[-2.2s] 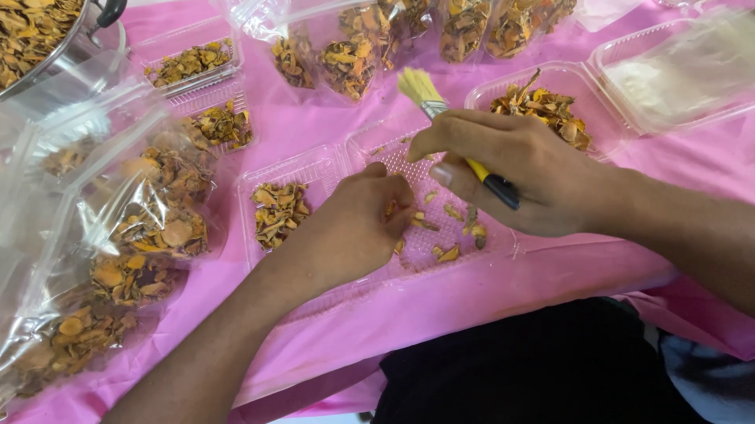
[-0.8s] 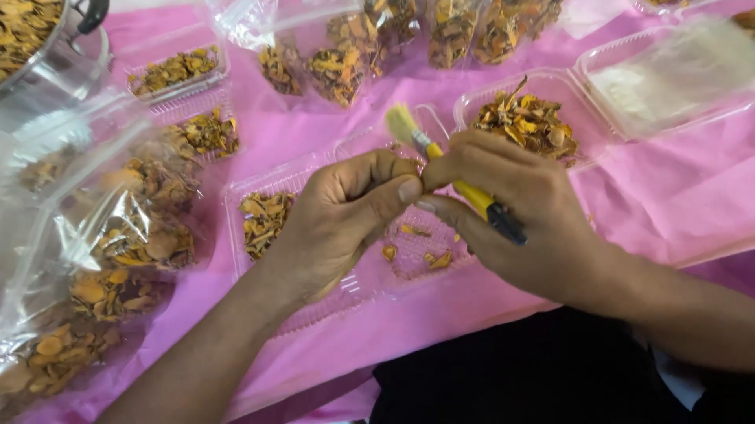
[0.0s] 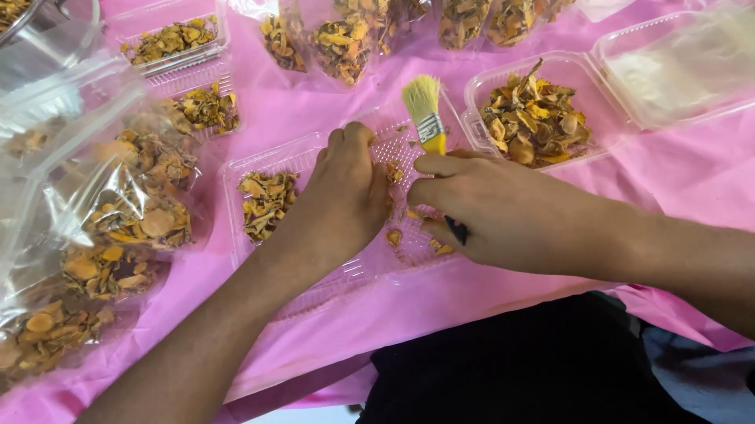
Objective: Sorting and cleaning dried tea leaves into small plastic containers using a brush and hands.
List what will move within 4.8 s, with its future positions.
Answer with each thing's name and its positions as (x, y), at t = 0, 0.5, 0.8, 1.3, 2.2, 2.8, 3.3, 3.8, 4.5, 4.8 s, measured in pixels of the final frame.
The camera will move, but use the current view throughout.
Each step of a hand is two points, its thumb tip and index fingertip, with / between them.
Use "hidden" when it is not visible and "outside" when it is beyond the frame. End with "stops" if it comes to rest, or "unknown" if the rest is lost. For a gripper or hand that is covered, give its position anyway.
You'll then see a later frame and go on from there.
yellow-handled paintbrush: (438, 159) (405, 181) (420, 171) (425, 160) (526, 131) (530, 228) (494, 161) (381, 103) (437, 94) (442, 115)
small dried leaf piece: hidden hidden (391, 223) (391, 203) (419, 178) hidden hidden hidden (411, 146) (407, 149)
left hand: (378, 165)/(375, 170) (376, 196)/(380, 163) (369, 159)/(371, 165) (365, 155)/(373, 156) (404, 183)/(394, 194) (396, 167)/(388, 177) (361, 142)/(360, 160) (368, 169)/(366, 141) (406, 149)/(389, 174) (409, 156)/(387, 181)
right hand: (436, 218)/(428, 223) (396, 248)/(393, 249) (408, 229)/(392, 234) (405, 225)/(397, 218) (482, 148)/(458, 141) (559, 270)/(519, 219) (490, 177)/(466, 183) (395, 158)/(388, 153) (402, 164)/(410, 143) (416, 175)/(412, 150)

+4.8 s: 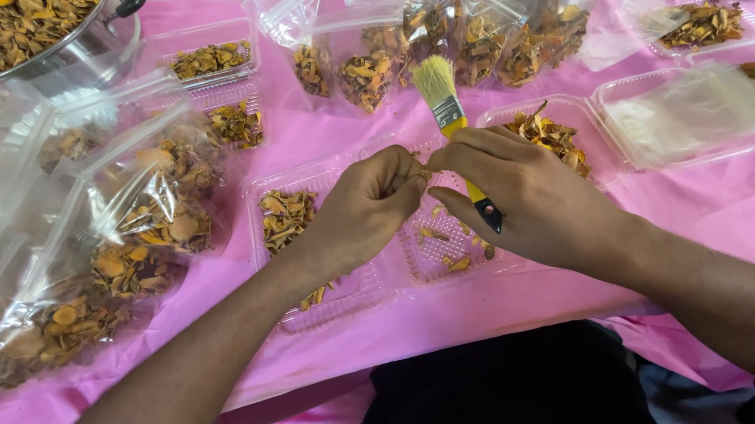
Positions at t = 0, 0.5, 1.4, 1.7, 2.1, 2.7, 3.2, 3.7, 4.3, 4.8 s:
yellow-handled paintbrush: (459, 144) (541, 237) (489, 181) (484, 184) (538, 235) (493, 179) (518, 164) (531, 200) (496, 238) (480, 190)
small dried leaf piece: (425, 172) (423, 168) (445, 188) (440, 181) (428, 164) (454, 187) (475, 180) hidden hidden hidden
left hand: (425, 179)/(404, 200) (407, 184)/(398, 193) (439, 189)/(449, 196) (439, 188)/(445, 200) (422, 167)/(416, 189) (443, 182)/(450, 202) (451, 188)/(460, 206) (396, 197)/(398, 177) (383, 207)/(398, 190) (389, 210)/(398, 189)
right hand: (432, 196)/(430, 173) (549, 228)/(508, 227) (452, 202)/(450, 185) (452, 196)/(446, 171) (548, 234)/(517, 220) (462, 203)/(459, 190) (477, 187)/(481, 195) (509, 230)/(467, 189) (441, 267)/(541, 251) (438, 201)/(490, 234)

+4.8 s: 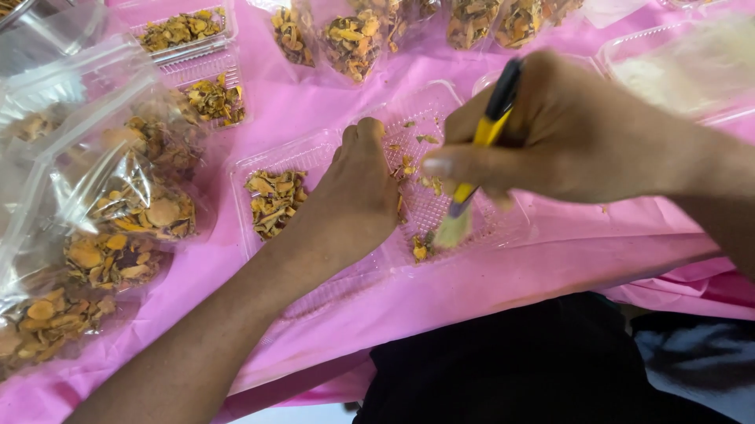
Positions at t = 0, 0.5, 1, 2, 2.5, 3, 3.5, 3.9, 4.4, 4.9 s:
yellow-handled paintbrush: (478, 159) (462, 140) (462, 119) (438, 111) (447, 158) (465, 124) (443, 150) (447, 150) (558, 112) (576, 184)
pinch of dried leaf pieces: hidden hidden hidden hidden hidden hidden hidden hidden (410, 153) (428, 142)
left hand: (381, 187)/(389, 163) (381, 174)/(384, 167) (374, 171)/(376, 162) (366, 168)/(379, 158) (371, 165)/(374, 161) (397, 170)/(389, 167) (423, 208)/(393, 220) (366, 211)/(388, 206) (408, 159)/(395, 180) (427, 145)/(394, 164)
right hand: (431, 173)/(489, 208) (415, 139)/(451, 183) (430, 109)/(439, 153) (400, 133)/(393, 135) (413, 181)/(429, 182) (440, 130)/(412, 135) (430, 169)/(429, 189) (432, 173)/(434, 189) (543, 117)/(512, 77) (586, 188)/(558, 167)

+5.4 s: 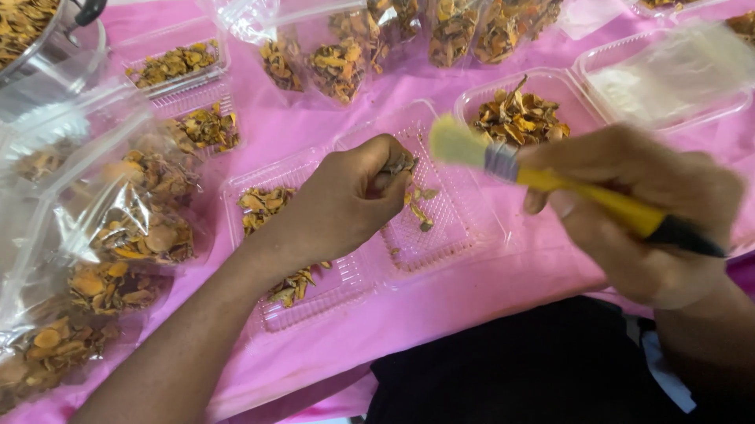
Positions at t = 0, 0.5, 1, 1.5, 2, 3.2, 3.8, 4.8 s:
yellow-handled paintbrush: (566, 188) (544, 206) (594, 167) (528, 221) (551, 202) (480, 238) (443, 216) (506, 227)
pinch of dried leaf pieces: (401, 165) (396, 183) (404, 160) (395, 149) (399, 145) hidden hidden hidden
pinch of dried leaf pieces: hidden hidden hidden hidden hidden (391, 205) (391, 205) (406, 243)
left hand: (408, 180)/(395, 195) (412, 198)/(405, 204) (408, 172)/(406, 187) (404, 158)/(390, 178) (398, 147)/(399, 161) (371, 202)/(362, 162) (352, 192)/(361, 176) (371, 255)/(377, 277)
right hand: (568, 193)/(547, 167) (549, 213)/(503, 212) (595, 176)/(564, 136) (531, 223)/(507, 208) (560, 207)/(513, 185) (482, 265)/(458, 231) (441, 234)/(405, 217) (500, 242)/(473, 213)

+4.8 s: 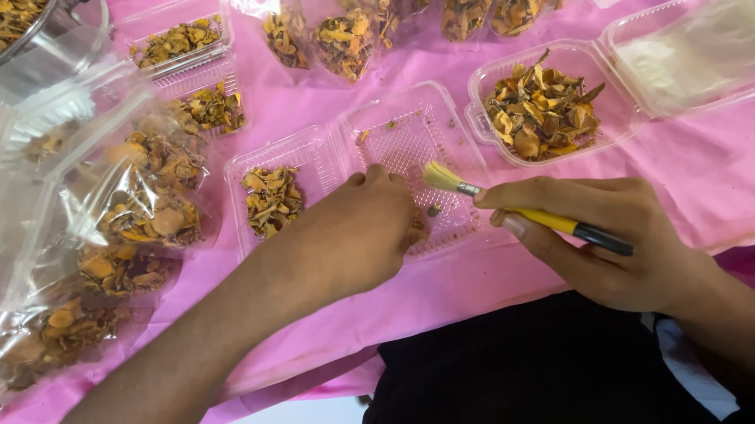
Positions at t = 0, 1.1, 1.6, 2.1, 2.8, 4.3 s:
yellow-handled paintbrush: (521, 210) (584, 183) (535, 221) (539, 217) (539, 219) (517, 191)
pinch of dried leaf pieces: (415, 226) (406, 170) (406, 148) (407, 139) (536, 82) hidden
left hand: (379, 238)/(385, 261) (409, 192)/(398, 191) (412, 159)/(411, 163) (412, 146)/(415, 145) (538, 81)/(517, 90) (360, 212)/(371, 207)
right hand: (515, 226)/(486, 195) (581, 187)/(572, 152) (537, 235)/(516, 203) (554, 223)/(533, 210) (537, 226)/(524, 195) (498, 198)/(480, 193)

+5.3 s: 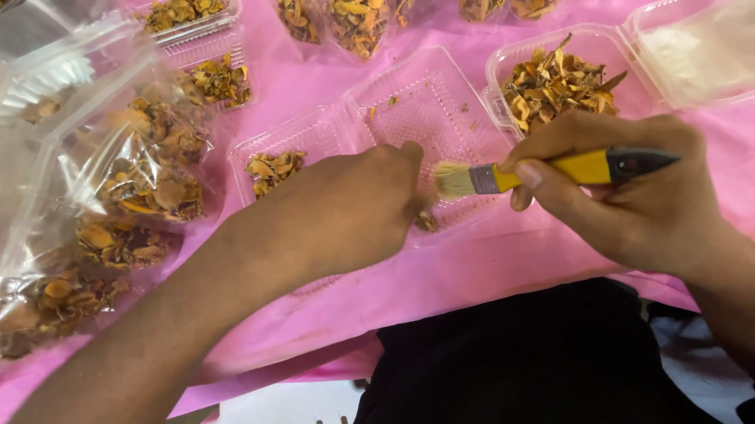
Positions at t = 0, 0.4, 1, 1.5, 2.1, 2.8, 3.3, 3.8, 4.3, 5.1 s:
yellow-handled paintbrush: (545, 172) (553, 197) (552, 208) (569, 199) (581, 179) (536, 208) (466, 162) (457, 141) (449, 143) (480, 151)
empty clear zip bag: hidden hidden hidden hidden hidden hidden hidden outside outside (507, 73)
pinch of dried leaf pieces: (425, 219) (430, 206) (440, 184) (447, 167) (456, 98) hidden hidden hidden hidden hidden
left hand: (404, 199)/(400, 209) (418, 238)/(412, 237) (409, 227)/(411, 237) (429, 174)/(436, 194) (464, 107)/(441, 120) (531, 59)/(575, 30) (425, 141)/(424, 152) (443, 158)/(438, 144) (434, 164)/(430, 134) (487, 72)/(481, 99)
right hand: (521, 168)/(510, 174) (541, 190)/(523, 200) (542, 204)/(523, 203) (566, 190)/(538, 179) (586, 174)/(562, 161) (542, 217)/(520, 198) (498, 174)/(483, 112) outside outside (540, 64)/(560, 85)

